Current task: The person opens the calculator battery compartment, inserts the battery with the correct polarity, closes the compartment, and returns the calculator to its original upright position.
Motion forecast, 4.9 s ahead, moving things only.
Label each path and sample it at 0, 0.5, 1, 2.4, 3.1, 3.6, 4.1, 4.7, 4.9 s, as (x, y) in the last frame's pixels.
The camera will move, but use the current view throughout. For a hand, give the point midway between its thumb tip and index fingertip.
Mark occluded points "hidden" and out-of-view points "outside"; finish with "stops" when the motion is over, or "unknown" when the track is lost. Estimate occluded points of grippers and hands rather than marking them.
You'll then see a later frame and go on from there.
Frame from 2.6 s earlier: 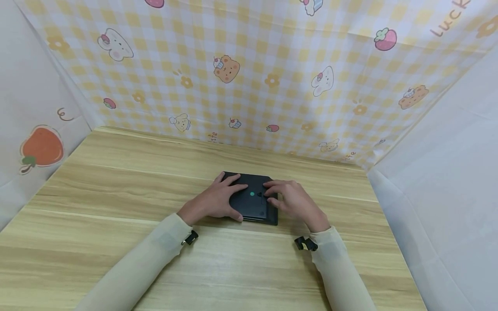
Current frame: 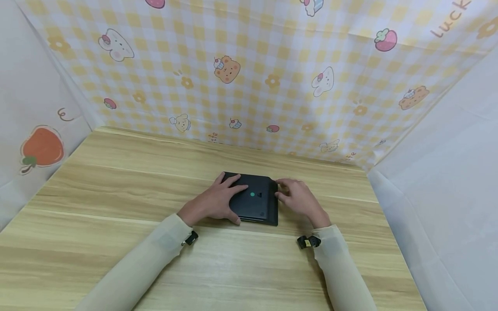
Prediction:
black and gray desktop calculator: (250, 198) (250, 198) (250, 198) (252, 196) (254, 194) (257, 190) (259, 188) (262, 184) (263, 183)
left hand: (241, 205) (238, 206) (237, 206) (239, 205) (240, 203) (240, 199) (239, 196) (243, 194) (246, 193)
right hand: (273, 188) (271, 188) (271, 188) (277, 182) (281, 179) (283, 176) (286, 174) (290, 169) (292, 167)

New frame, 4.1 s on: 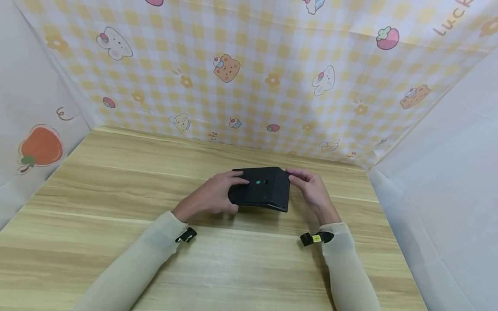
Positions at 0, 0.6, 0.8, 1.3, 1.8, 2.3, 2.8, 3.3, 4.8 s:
black and gray desktop calculator: (259, 187) (262, 184) (263, 183) (266, 177) (262, 173) (262, 170) stops
left hand: (239, 196) (243, 194) (246, 193) (251, 188) (249, 181) (248, 178) (247, 177) (245, 168) (236, 163)
right hand: (286, 173) (290, 169) (293, 167) (299, 161) (298, 159) (296, 158) (289, 162) (283, 166) (284, 167)

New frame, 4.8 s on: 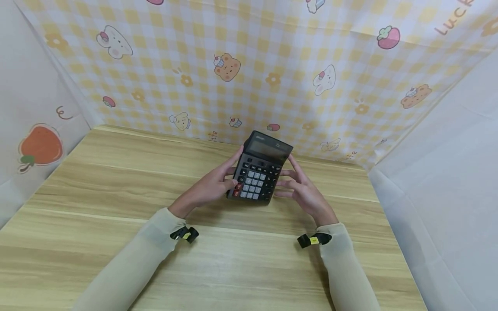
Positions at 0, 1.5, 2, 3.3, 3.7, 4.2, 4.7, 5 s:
black and gray desktop calculator: (259, 169) (256, 175) (255, 177) (254, 181) stops
left hand: (236, 163) (231, 169) (231, 171) (231, 172) (231, 174) (231, 175) (233, 178) (233, 181)
right hand: (284, 167) (281, 170) (280, 172) (277, 176) stops

